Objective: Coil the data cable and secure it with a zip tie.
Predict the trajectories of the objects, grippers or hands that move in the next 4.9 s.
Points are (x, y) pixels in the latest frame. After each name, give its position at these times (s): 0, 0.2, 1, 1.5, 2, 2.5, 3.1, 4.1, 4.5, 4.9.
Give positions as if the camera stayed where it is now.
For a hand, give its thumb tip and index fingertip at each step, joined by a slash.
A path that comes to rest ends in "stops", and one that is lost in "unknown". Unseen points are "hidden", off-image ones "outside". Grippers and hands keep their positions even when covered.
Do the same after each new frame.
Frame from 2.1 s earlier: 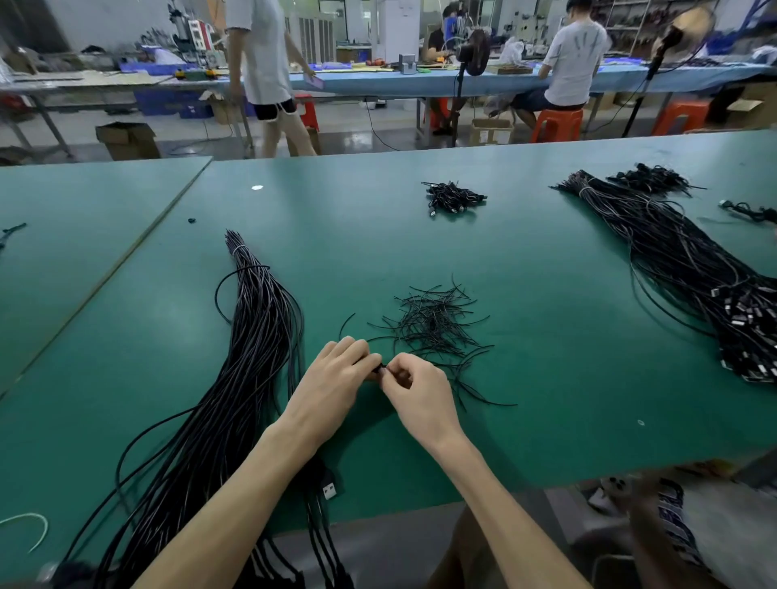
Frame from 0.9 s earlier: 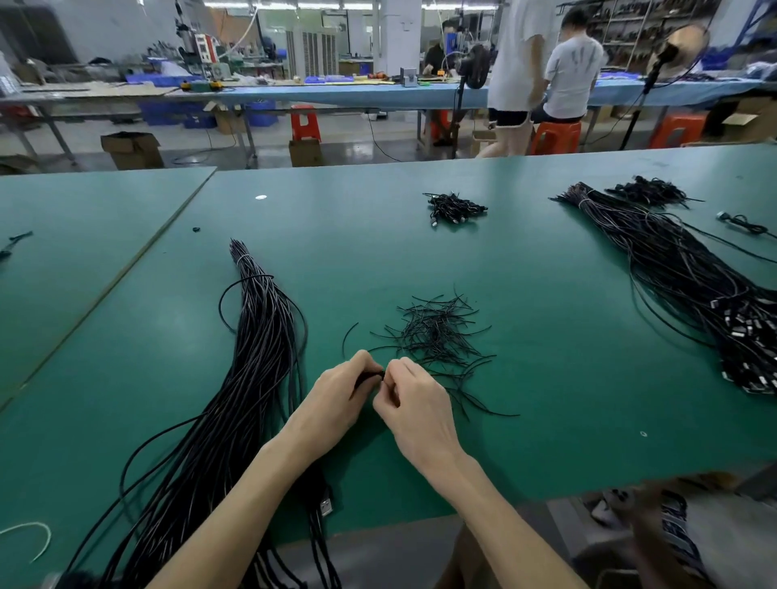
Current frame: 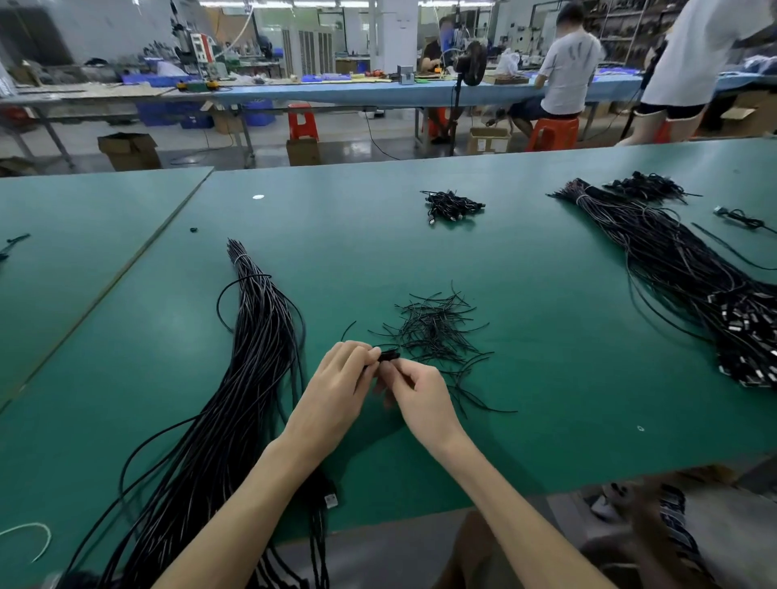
black USB data cable: (385, 357) (387, 355) (382, 359) (377, 355) (389, 356) (372, 365) (385, 360) (362, 362) (373, 361) (380, 361)
left hand: (373, 366)/(372, 359) (376, 366)/(376, 357) (385, 393)/(386, 358) (372, 365)/(373, 374) (359, 367)/(377, 337) (369, 371)/(372, 365) (364, 358)/(382, 340) (376, 364)/(378, 366) (355, 348)/(373, 337) (370, 379)/(386, 344)
right hand: (384, 363)/(376, 389) (389, 364)/(379, 386) (397, 365)/(393, 385) (375, 378)/(375, 394) (391, 362)/(383, 383) (380, 374)/(376, 388) (406, 355)/(394, 377) (366, 389)/(363, 395) (376, 372)/(374, 394) (385, 363)/(377, 390)

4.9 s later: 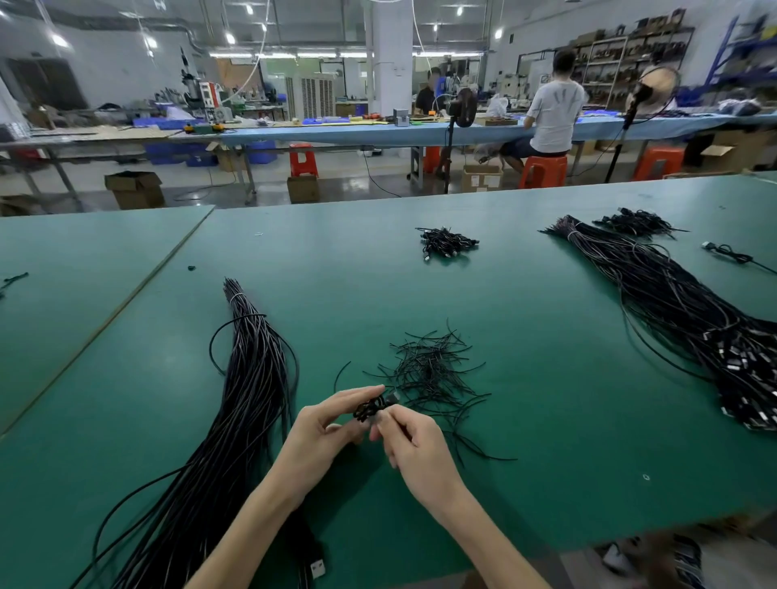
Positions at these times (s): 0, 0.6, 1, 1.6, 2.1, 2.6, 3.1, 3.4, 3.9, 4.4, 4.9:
black USB data cable: (373, 407) (362, 418) (377, 414) (369, 410) (368, 412) (366, 413) (346, 445) (359, 436) (361, 425) (368, 434) (350, 423)
left hand: (363, 425)/(380, 389) (363, 405)/(353, 443) (354, 413)/(376, 395) (369, 412)/(370, 426) (348, 415)/(371, 390) (367, 427)/(377, 406) (367, 407)/(368, 420) (371, 412)/(373, 416) (367, 418)/(368, 416) (372, 416)/(384, 431) (354, 404)/(367, 412)
right hand: (378, 409)/(369, 440) (370, 424)/(369, 440) (390, 408)/(388, 439) (365, 429)/(360, 439) (377, 416)/(373, 444) (378, 415)/(377, 447) (363, 430)/(366, 450) (363, 429)/(370, 449) (369, 421)/(368, 432) (375, 427)/(386, 426) (382, 417)/(387, 420)

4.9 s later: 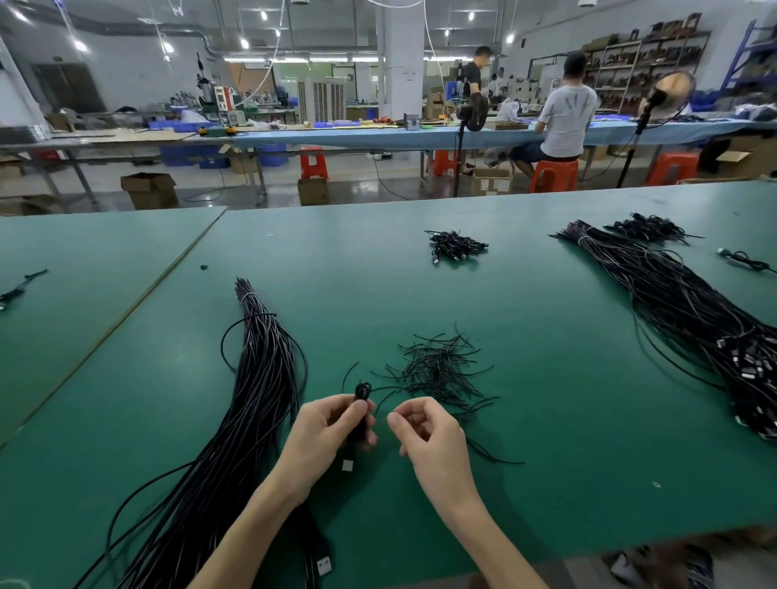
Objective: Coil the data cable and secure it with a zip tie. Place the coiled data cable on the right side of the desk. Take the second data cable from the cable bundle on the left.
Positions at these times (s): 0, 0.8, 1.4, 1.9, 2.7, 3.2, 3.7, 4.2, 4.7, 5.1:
black USB data cable: (358, 421) (364, 409) (368, 418) (356, 389) (440, 359) (525, 376) stops
black USB data cable: hidden hidden hidden hidden hidden hidden hidden hidden (361, 438) (371, 415)
left hand: (362, 403)/(376, 412) (359, 396)/(368, 392) (357, 412)/(362, 420) (357, 398)/(360, 411) (447, 353)/(441, 365) (536, 375)/(514, 387) (421, 338)/(420, 340) (282, 401)/(284, 399) (375, 406)/(365, 411) (368, 364)/(361, 368)

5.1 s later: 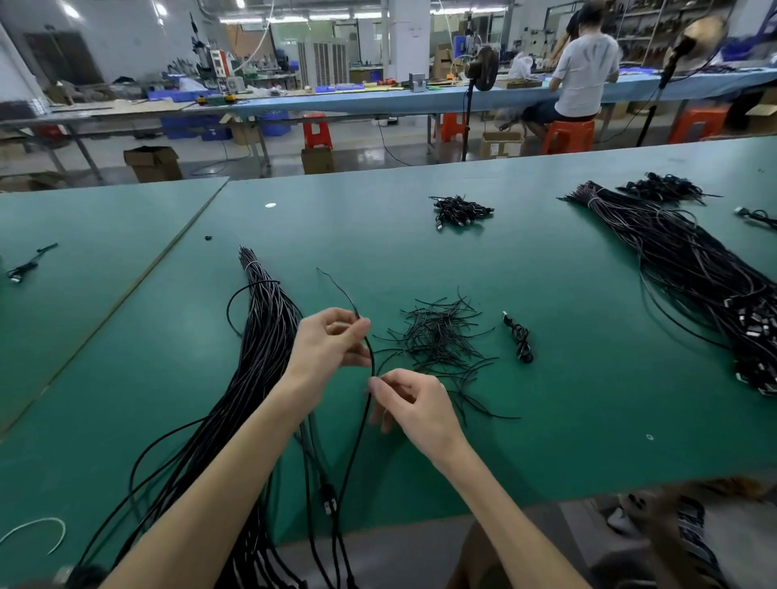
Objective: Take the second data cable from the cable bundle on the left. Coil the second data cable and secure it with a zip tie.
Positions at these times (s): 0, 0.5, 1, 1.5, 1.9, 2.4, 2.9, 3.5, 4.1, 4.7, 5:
black USB data cable: (371, 374) (404, 384) (365, 377) (344, 349) (357, 356) (368, 344) (365, 352) (379, 355) (354, 382) (355, 385) (384, 374)
left hand: (368, 325)/(362, 330) (398, 356)/(398, 380) (374, 363)/(375, 383) (342, 327)/(356, 318) (356, 340)/(362, 321) (377, 351)/(392, 340) (363, 336)/(383, 343) (389, 353)/(393, 379) (340, 329)/(349, 354) (307, 323)/(313, 356) (379, 363)/(374, 400)
right hand: (370, 379)/(369, 397) (413, 355)/(403, 380) (402, 359)/(396, 383) (360, 385)/(362, 393) (346, 415)/(355, 410) (376, 380)/(369, 384) (379, 371)/(386, 379) (394, 366)/(397, 354) (354, 405)/(349, 391) (376, 379)/(380, 389) (389, 377)/(389, 387)

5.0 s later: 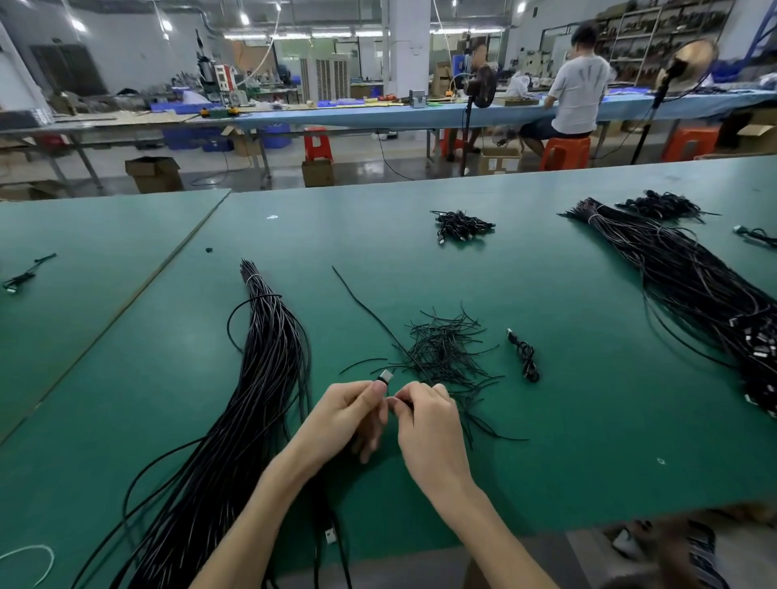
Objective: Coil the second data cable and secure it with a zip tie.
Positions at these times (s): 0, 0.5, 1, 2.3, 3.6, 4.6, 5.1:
black USB data cable: (388, 393) (385, 389) (375, 390) (357, 392) (344, 391) (373, 384) (375, 389)
left hand: (383, 382)/(378, 420) (384, 393)/(391, 408) (368, 367)/(388, 400) (337, 352)/(367, 376) (322, 339)/(331, 385) (373, 385)/(382, 386) (373, 377)/(393, 376)
right hand: (393, 396)/(393, 407) (400, 392)/(385, 386) (377, 399)/(382, 392) (368, 408)/(379, 421) (381, 398)/(383, 419) (384, 401)/(378, 368) (380, 396)/(381, 370)

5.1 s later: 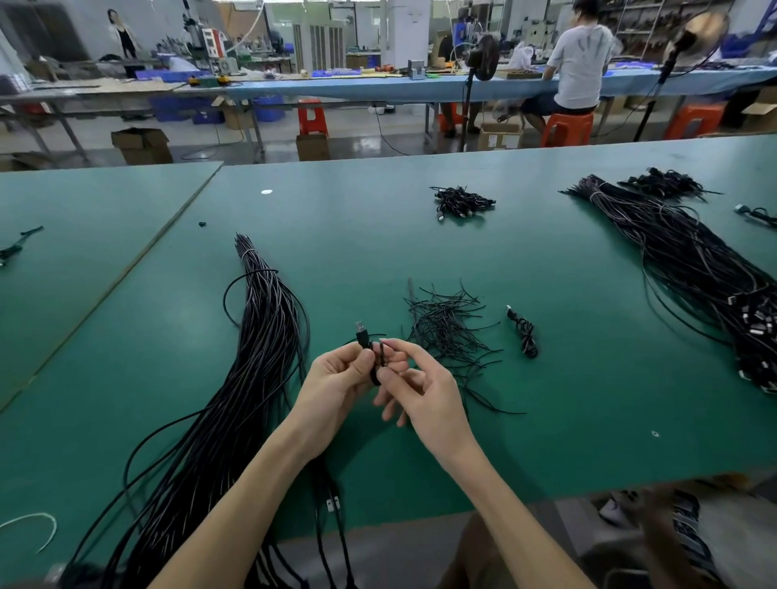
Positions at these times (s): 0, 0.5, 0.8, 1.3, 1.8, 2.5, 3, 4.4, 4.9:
black USB data cable: (375, 363) (373, 366) (321, 351) (380, 369) (365, 357) (363, 365) (379, 365) (352, 352) (341, 351)
left hand: (373, 351)/(393, 351) (363, 346)/(381, 351) (307, 333)/(296, 321) (368, 370)/(375, 391) (364, 349)/(379, 347) (351, 347)/(356, 371) (350, 375)/(369, 372) (333, 342)/(338, 349) (319, 333)/(326, 344)
right hand: (380, 370)/(381, 344) (370, 378)/(375, 355) (368, 383)/(370, 401) (402, 360)/(392, 378) (378, 376)/(368, 372) (374, 377)/(373, 392) (395, 375)/(390, 359) (378, 371)/(371, 388) (383, 368)/(383, 376)

